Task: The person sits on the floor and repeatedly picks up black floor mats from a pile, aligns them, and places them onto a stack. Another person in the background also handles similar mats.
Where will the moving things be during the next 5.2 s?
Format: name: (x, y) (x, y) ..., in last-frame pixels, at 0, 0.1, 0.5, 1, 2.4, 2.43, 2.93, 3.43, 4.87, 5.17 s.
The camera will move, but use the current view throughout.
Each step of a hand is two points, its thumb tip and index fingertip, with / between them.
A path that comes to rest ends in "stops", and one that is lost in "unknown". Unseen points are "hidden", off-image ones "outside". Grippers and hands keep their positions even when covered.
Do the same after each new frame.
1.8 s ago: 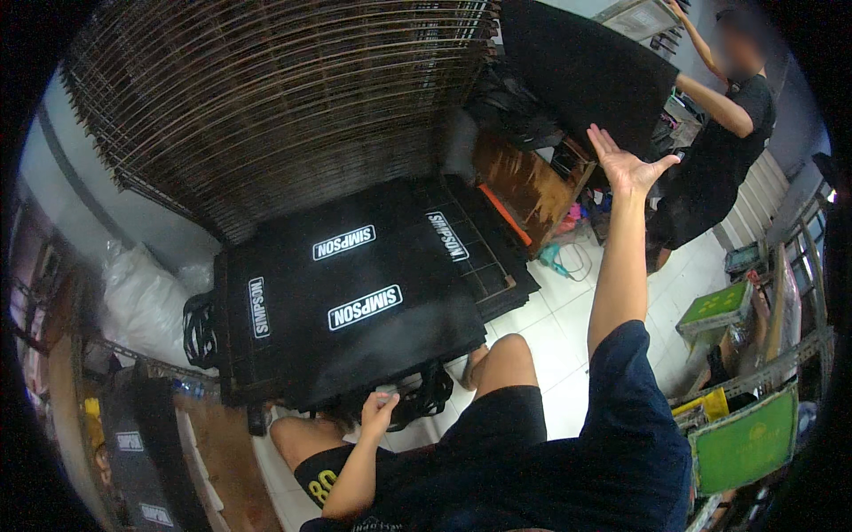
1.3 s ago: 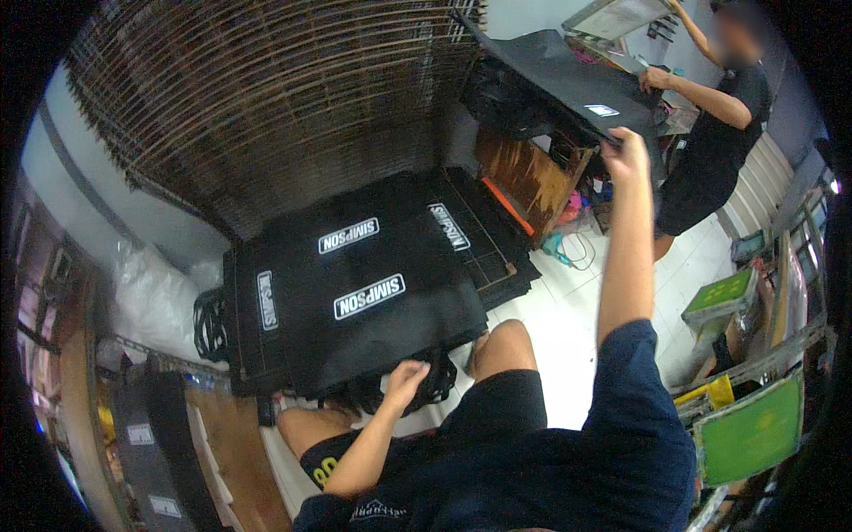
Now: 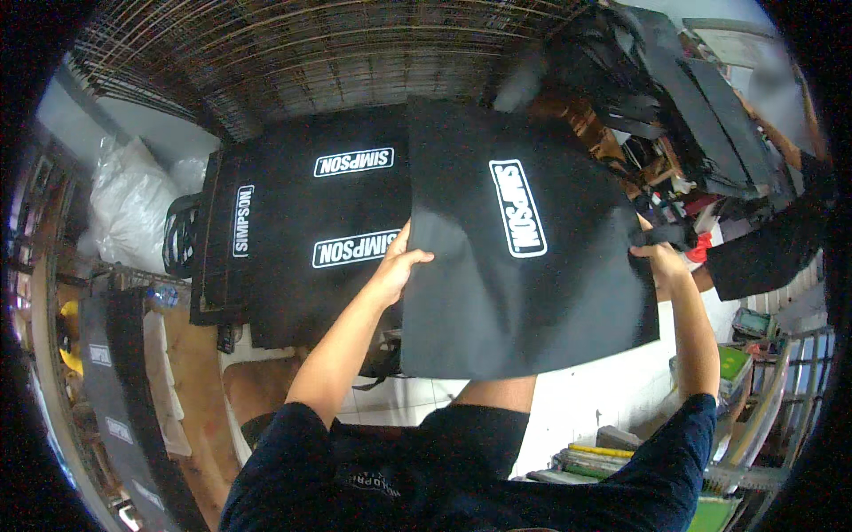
black SIMPSON tote bag: (522, 239) (510, 215) (496, 201) (485, 199) (485, 202) (489, 201) (477, 200) stops
left hand: (429, 260)/(425, 215) (430, 245)/(421, 209) (436, 235)/(426, 221) (425, 252)/(422, 244) (444, 286)/(436, 270) (447, 286)/(438, 270) (432, 385)/(436, 357) (392, 427)/(383, 409) (409, 423)/(404, 393) (405, 417)/(401, 389)
right hand: (634, 252)/(627, 225) (612, 228)/(610, 218) (575, 219)/(583, 216) (568, 217)/(574, 221) (565, 233)/(572, 234) (567, 236)/(576, 235) (506, 340)/(512, 327) (407, 364)/(414, 349) (425, 377)/(427, 360) (424, 372)/(426, 354)

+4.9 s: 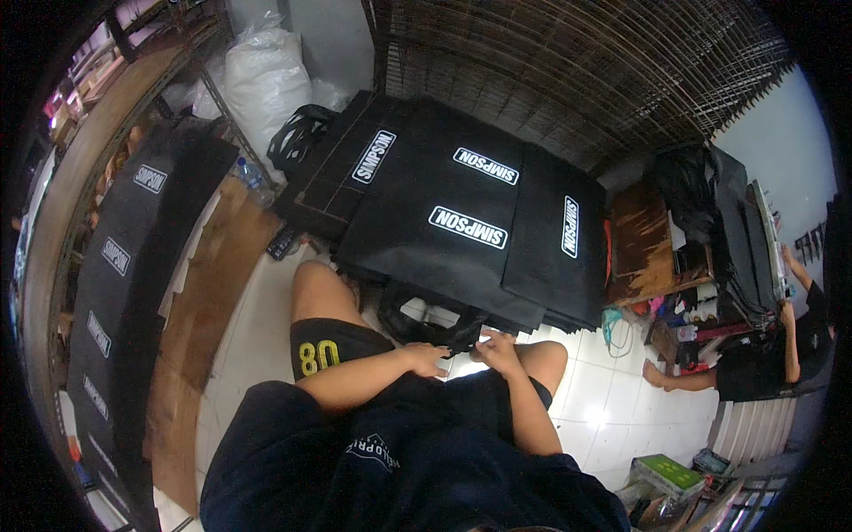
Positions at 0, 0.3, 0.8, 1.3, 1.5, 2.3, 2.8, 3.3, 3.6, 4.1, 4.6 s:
black SIMPSON tote bag: hidden hidden hidden hidden hidden hidden hidden (807, 259) (807, 259) (773, 243) (755, 392)
left hand: (447, 377)/(448, 353) (445, 371)/(447, 348) (445, 373)/(447, 351) (444, 373)/(444, 346) (443, 372)/(444, 349) (442, 372)/(444, 351) (437, 367)/(435, 344) (433, 361)/(428, 337) (432, 359)/(425, 336) (427, 356)/(424, 336) (511, 220)/(507, 204)
right hand: (476, 344)/(481, 332) (477, 340)/(483, 327) (477, 340)/(482, 329) (472, 340)/(478, 330) (473, 340)/(479, 328) (472, 340)/(478, 327) (688, 301)/(684, 288) (751, 315)/(731, 305) (773, 318)/(745, 298) (746, 285)/(745, 282) unknown

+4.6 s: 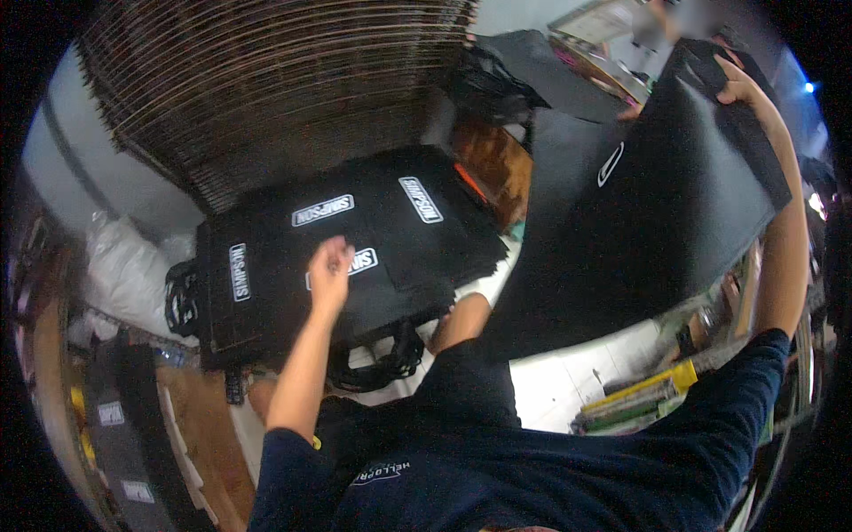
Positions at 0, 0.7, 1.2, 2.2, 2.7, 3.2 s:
black SIMPSON tote bag: (632, 219) (704, 332) (730, 289) (302, 274) (189, 226) (176, 224)
left hand: (353, 251)/(343, 241) (568, 231)/(559, 213) (588, 192)/(585, 198) outside unknown
right hand: (725, 96)/(707, 64) (766, 244)/(729, 217) (737, 134)/(728, 116) (482, 361)/(397, 380) (311, 209)/(262, 187) (237, 146)/(232, 155)

